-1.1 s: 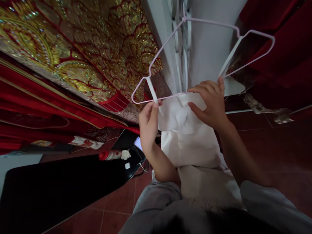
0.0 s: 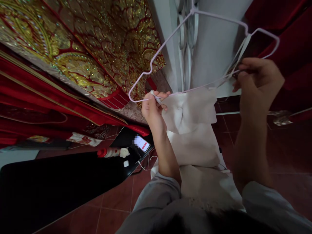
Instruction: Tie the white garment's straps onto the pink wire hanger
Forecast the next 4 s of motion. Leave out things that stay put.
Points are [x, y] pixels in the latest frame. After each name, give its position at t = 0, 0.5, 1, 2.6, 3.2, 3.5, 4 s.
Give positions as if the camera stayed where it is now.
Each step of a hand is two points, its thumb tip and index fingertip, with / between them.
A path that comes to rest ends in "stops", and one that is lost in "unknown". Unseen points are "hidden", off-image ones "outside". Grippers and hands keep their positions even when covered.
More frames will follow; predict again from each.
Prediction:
pink wire hanger: [199, 55] [199, 56] [205, 53] [201, 54] [203, 57] stops
left hand: [150, 91]/[157, 95] [151, 93]/[156, 96] [152, 94]/[156, 96] [151, 94]/[155, 96] [131, 102]/[130, 96] [161, 85]/[154, 82] [149, 89]/[143, 89]
right hand: [236, 77]/[239, 64] [228, 78]/[219, 72] [240, 54]/[251, 31] [240, 90]/[251, 70] [207, 93]/[213, 76] [212, 90]/[219, 72] [209, 91]/[219, 74]

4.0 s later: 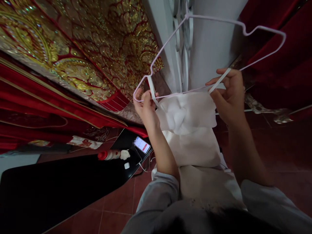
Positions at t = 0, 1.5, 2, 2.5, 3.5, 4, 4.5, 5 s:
pink wire hanger: [200, 57] [209, 49] [207, 51] [207, 51] [193, 59] [193, 56] [194, 56] [196, 55]
white strapped garment: [188, 131] [196, 130] [195, 130] [192, 131] [186, 131] [189, 131] [189, 130] [193, 131]
left hand: [148, 91]/[142, 91] [150, 96]/[146, 99] [150, 96]/[145, 99] [151, 96]/[147, 98] [126, 93]/[120, 86] [151, 94]/[159, 98] [150, 95]/[158, 99] [153, 95]/[160, 100]

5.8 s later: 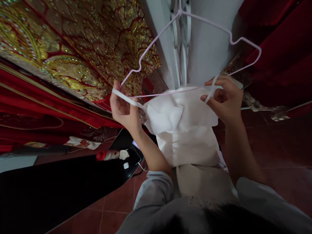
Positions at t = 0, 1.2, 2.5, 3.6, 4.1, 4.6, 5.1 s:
pink wire hanger: [186, 55] [191, 51] [196, 53] [189, 54] [191, 54] stops
white strapped garment: [184, 131] [190, 127] [187, 131] [187, 129] [190, 126] [190, 129] [187, 129]
left hand: [135, 97]/[116, 86] [146, 92]/[152, 92] [161, 102]/[166, 104] [147, 94]/[154, 96] [150, 94]/[156, 98] [151, 95]/[157, 98] [154, 100]/[157, 95]
right hand: [198, 99]/[204, 88] [285, 56]/[290, 46] [203, 92]/[200, 86] [221, 67]/[226, 43] [261, 39]/outside [284, 69]/[294, 64] [200, 87]/[202, 88]

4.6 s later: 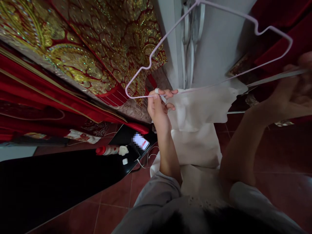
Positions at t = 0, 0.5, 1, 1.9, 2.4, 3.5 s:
left hand: [156, 91]/[162, 95] [159, 97]/[162, 92] [143, 81]/[140, 76] [155, 90]/[158, 92] [154, 91]/[156, 94] [140, 87]/[149, 87]
right hand: [300, 71]/[310, 66] [207, 86]/[210, 87] [207, 89]/[210, 87] [218, 88]/[226, 77] unknown

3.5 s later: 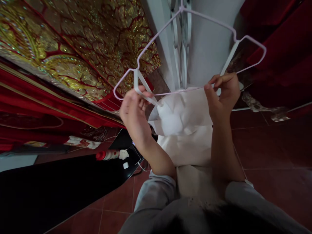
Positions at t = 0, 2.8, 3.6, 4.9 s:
pink wire hanger: [188, 55] [196, 51] [198, 54] [193, 52]
left hand: [134, 92]/[143, 92] [147, 96]/[156, 93] [144, 81]/[136, 82] [139, 94]/[142, 97]

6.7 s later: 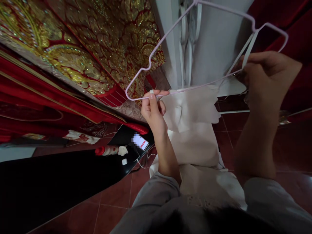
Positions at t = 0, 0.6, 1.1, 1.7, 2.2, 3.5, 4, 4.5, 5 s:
pink wire hanger: [203, 49] [204, 48] [210, 42] [191, 53] [202, 52] [200, 50] stops
left hand: [151, 91]/[159, 94] [152, 91]/[159, 93] [152, 92]/[159, 93] [131, 97]/[127, 95] [152, 72]/[146, 71] [144, 89]/[145, 94] [150, 92]/[152, 96] [156, 95]/[164, 98] [142, 91]/[147, 89]

